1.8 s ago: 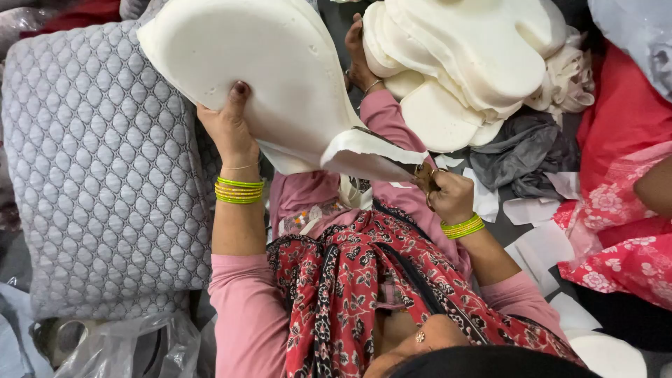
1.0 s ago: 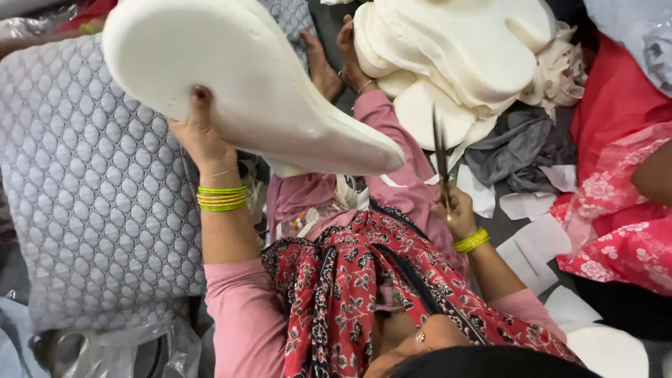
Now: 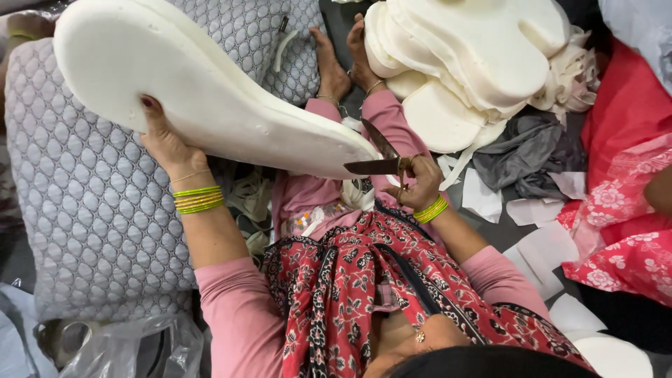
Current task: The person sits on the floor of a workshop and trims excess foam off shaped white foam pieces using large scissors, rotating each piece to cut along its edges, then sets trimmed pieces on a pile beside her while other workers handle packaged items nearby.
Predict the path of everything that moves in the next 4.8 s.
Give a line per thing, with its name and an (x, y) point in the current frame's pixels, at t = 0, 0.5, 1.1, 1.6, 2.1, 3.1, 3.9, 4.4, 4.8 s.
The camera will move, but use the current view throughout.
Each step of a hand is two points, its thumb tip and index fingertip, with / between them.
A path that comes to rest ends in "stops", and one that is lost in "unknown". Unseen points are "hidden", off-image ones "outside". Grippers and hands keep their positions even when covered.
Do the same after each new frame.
large brass-handled scissors: (399, 166) (401, 161) (397, 163) (399, 164) (410, 160) hidden (570, 194) (619, 203) (546, 173)
white contoured foam cushion: (210, 92) (208, 91) (208, 95) (209, 98) (215, 97) hidden outside stops
right hand: (379, 188)/(402, 165) (378, 184)/(405, 164) (376, 184)/(396, 159) (388, 190)/(415, 183) (408, 181)/(432, 183) (442, 215)/(441, 212) (541, 234)/(537, 233) (560, 240)/(558, 246) (509, 211)/(511, 215)

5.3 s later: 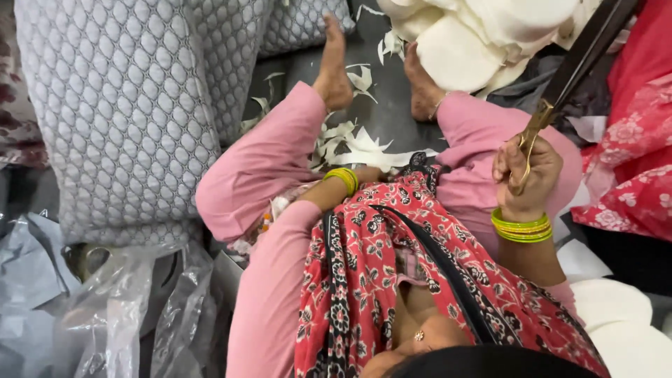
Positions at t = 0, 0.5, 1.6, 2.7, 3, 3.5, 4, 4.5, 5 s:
large brass-handled scissors: (551, 100) (546, 108) (561, 83) (543, 71) (527, 85) (534, 74) (575, 79) (554, 92) (547, 82)
left hand: (380, 178)/(379, 171) (390, 182)/(394, 173) (277, 123)/(274, 109) outside outside outside (389, 10)/(389, 4) (386, 11)/outside (337, 50)/(371, 33)
right hand: (512, 143)/(510, 150) (508, 144)/(506, 149) (515, 124)/(516, 131) (514, 101)/(514, 113) (528, 94)/(526, 105) (524, 95)/(519, 106) (539, 102)/(530, 116) (518, 122)/(520, 126) (516, 110)/(518, 113)

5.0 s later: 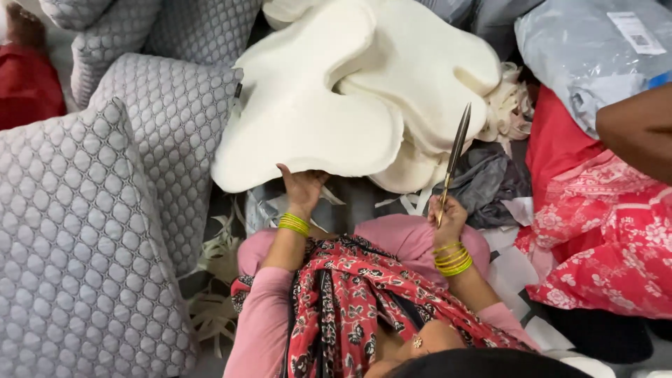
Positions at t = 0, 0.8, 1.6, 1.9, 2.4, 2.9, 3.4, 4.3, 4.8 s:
large brass-handled scissors: (448, 176) (453, 188) (476, 186) (465, 188) (454, 191) (456, 192) (454, 197) (461, 202) (459, 200)
white foam cushion with ragged edges: (299, 113) (324, 113) (339, 148) (314, 180) (307, 180) (305, 183) (309, 187) (321, 189) (322, 189)
left hand: (277, 168)/(305, 151) (368, 143)/(374, 107) (367, 157)/(355, 106) (347, 174)/(333, 127) (346, 183)/(339, 144) (347, 188)/(342, 145) (355, 194)/(352, 150) (372, 201)/(370, 161) (374, 202)/(371, 162)
right hand: (432, 199)/(434, 201) (440, 211)/(436, 213) (456, 223)/(464, 208) (456, 228)/(478, 199) (455, 225)/(476, 204) (463, 220)/(484, 210) (462, 225)/(482, 216) (466, 235)/(496, 219) (464, 225)/(493, 219)

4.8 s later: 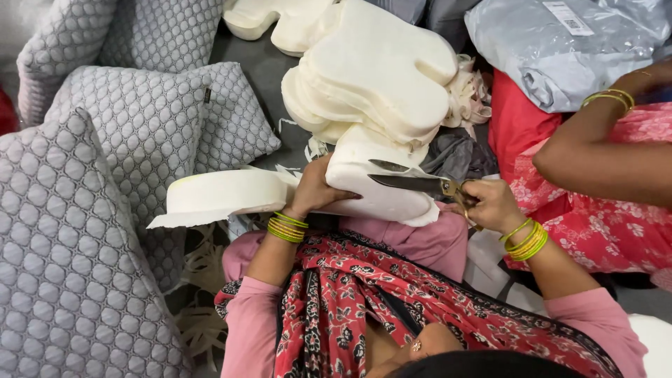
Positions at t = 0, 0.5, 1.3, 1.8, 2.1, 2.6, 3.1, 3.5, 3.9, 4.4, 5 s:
large brass-handled scissors: (441, 187) (441, 184) (444, 172) (470, 163) (429, 173) (389, 165) (395, 164) (397, 166) (393, 165) (399, 155) (416, 175)
white foam cushion with ragged edges: (304, 190) (307, 193) (319, 203) (319, 182) (287, 174) (272, 183) (278, 185) (280, 187) (282, 188) (282, 188) (250, 168)
left hand: (359, 197)/(352, 157) (366, 200)/(360, 159) (381, 201)/(371, 161) (351, 176)/(331, 140) (302, 170)/(285, 147) (280, 182)/(265, 159) (291, 186)/(276, 157) (301, 189)/(292, 165) (301, 188)/(292, 163) (299, 186)/(286, 159) (204, 167)/(197, 154)
right hand: (448, 211)/(475, 203) (452, 209)/(477, 199) (470, 189)/(486, 176) (461, 200)/(464, 191) (425, 210)/(434, 191) (386, 195)/(407, 172) (396, 189)/(423, 177) (407, 189)/(431, 178) (403, 183)/(426, 180) (403, 179)/(414, 176) (414, 209)/(434, 181)

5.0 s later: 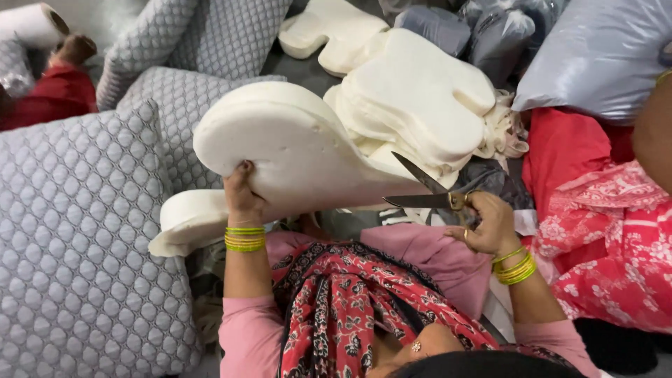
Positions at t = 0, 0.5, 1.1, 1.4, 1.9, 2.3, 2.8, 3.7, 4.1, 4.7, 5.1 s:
large brass-handled scissors: (448, 200) (461, 204) (451, 204) (447, 204) (443, 204) (440, 205) (434, 206) (456, 211) (458, 166) (422, 175) (477, 217)
white foam cushion with ragged edges: (289, 173) (288, 166) (280, 166) (281, 164) (286, 164) (286, 165) (285, 166) (289, 166) (368, 136) (388, 150) (407, 129)
left hand: (248, 167)/(244, 155) (246, 160)/(245, 150) (239, 155)/(239, 150) (241, 151)/(244, 145) (248, 155)/(246, 146) (251, 154)/(251, 140) (247, 155)/(247, 136) (248, 151)/(249, 135) (346, 86)/(345, 66) (370, 247)/(358, 196) (312, 189)/(329, 155)
right hand: (443, 234)/(466, 208) (460, 231)/(484, 204) (457, 228)/(481, 213) (450, 229)/(471, 211) (451, 228)/(472, 214) (449, 222)/(468, 216) (439, 221)/(463, 221) (457, 219)/(468, 221) (441, 200)/(447, 199) (396, 189)/(397, 193) (469, 234)/(469, 234)

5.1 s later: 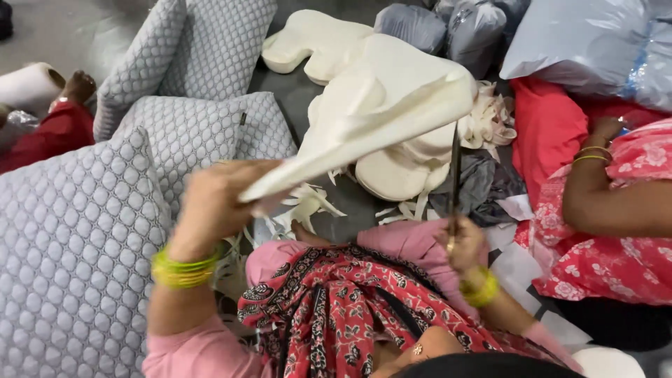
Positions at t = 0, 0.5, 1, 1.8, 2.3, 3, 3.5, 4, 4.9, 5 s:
large brass-handled scissors: (454, 205) (450, 261) (464, 229) (424, 249) (421, 247) (427, 248) (420, 248) (402, 240) (391, 234) (389, 233)
white foam cushion with ragged edges: (357, 128) (283, 221) (273, 233) (273, 227) (273, 227) (274, 227) (270, 232) (265, 236) (257, 239) (256, 239)
left hand: (270, 198)/(281, 162) (189, 194)/(177, 177) (318, 255)/(303, 243) (327, 260)/(304, 238) (327, 258)/(301, 237) (326, 258)/(303, 239) (330, 260)/(308, 244) (328, 264)/(307, 248) (327, 266)/(304, 255) (326, 266)/(303, 256)
right hand: (447, 223)/(448, 223) (464, 292)/(466, 261) (466, 265)/(476, 235) (430, 279)/(447, 251) (425, 278)/(442, 248) (438, 270)/(450, 253) (436, 271)/(447, 254) (423, 263)/(431, 241) (416, 237)/(417, 231) (411, 236)/(416, 230)

